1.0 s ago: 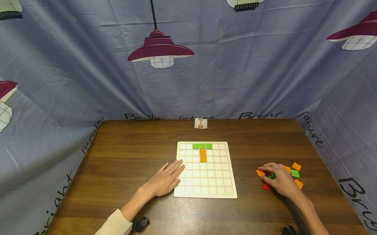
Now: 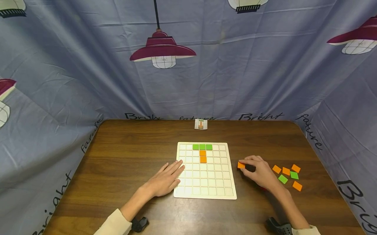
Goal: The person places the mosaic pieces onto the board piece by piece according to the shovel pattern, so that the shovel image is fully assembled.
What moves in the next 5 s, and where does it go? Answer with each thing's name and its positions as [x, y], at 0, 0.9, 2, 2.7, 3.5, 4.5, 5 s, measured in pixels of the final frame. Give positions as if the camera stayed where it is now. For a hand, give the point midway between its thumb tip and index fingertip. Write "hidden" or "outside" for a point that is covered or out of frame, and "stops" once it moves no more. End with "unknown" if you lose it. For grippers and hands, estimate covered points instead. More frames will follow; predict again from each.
orange square tile: [241, 166] [205, 167] stops
right hand: [244, 167] [207, 167] [206, 168] [209, 167] [261, 161] [301, 168] [302, 167]

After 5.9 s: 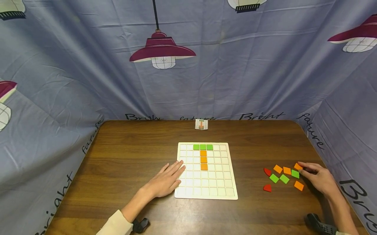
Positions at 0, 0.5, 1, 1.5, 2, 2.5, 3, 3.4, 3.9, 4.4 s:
orange square tile: [298, 166] [299, 167] [278, 159] [244, 160] [220, 165] [208, 172] [206, 174] stops
right hand: [304, 167] [305, 167] [283, 160] [248, 161] [223, 166] [211, 172] [208, 174] [207, 175] [215, 171] [248, 164]

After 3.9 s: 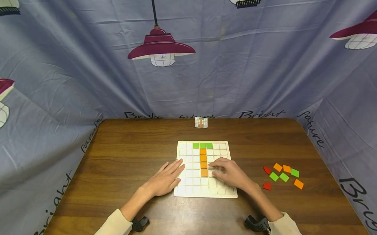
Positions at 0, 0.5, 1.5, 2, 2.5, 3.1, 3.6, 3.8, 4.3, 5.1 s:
orange square tile: [287, 168] [287, 168] [287, 168] [286, 168] [284, 163] [250, 158] [220, 161] [211, 167] [199, 172] [197, 172]
right hand: [214, 170] [248, 163] [293, 170] [290, 168] [288, 164] [254, 160] [224, 163] [215, 168] [202, 174] [200, 174]

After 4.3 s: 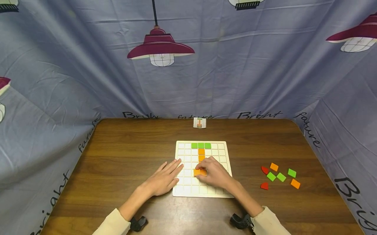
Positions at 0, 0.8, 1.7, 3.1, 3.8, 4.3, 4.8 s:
orange square tile: [274, 167] [274, 167] [274, 167] [274, 166] [270, 163] [244, 164] [221, 172]
right hand: [200, 174] [199, 174] [210, 171] [278, 167] [273, 164] [248, 166] [224, 173]

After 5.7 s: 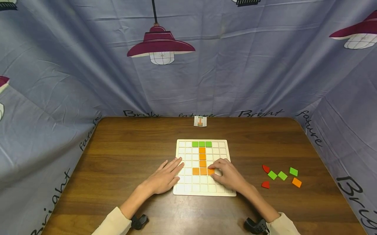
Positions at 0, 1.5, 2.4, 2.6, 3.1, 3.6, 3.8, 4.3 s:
orange square tile: [297, 182] [297, 182] [297, 182] [297, 182] [296, 183] [295, 183] [288, 181] [241, 174]
right hand: [214, 173] [234, 169] [307, 186] [307, 186] [304, 185] [303, 186] [295, 183] [248, 176]

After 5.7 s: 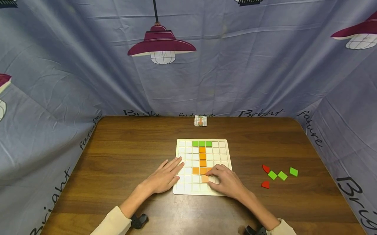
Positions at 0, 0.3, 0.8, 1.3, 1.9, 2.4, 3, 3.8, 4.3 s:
green square tile: [294, 172] [294, 172] [294, 172] [294, 172] [294, 172] [294, 172] [294, 172] [287, 167] [258, 165]
right hand: [211, 180] [210, 180] [211, 180] [231, 173] [265, 170] [294, 169] [302, 172] [294, 170] [263, 167]

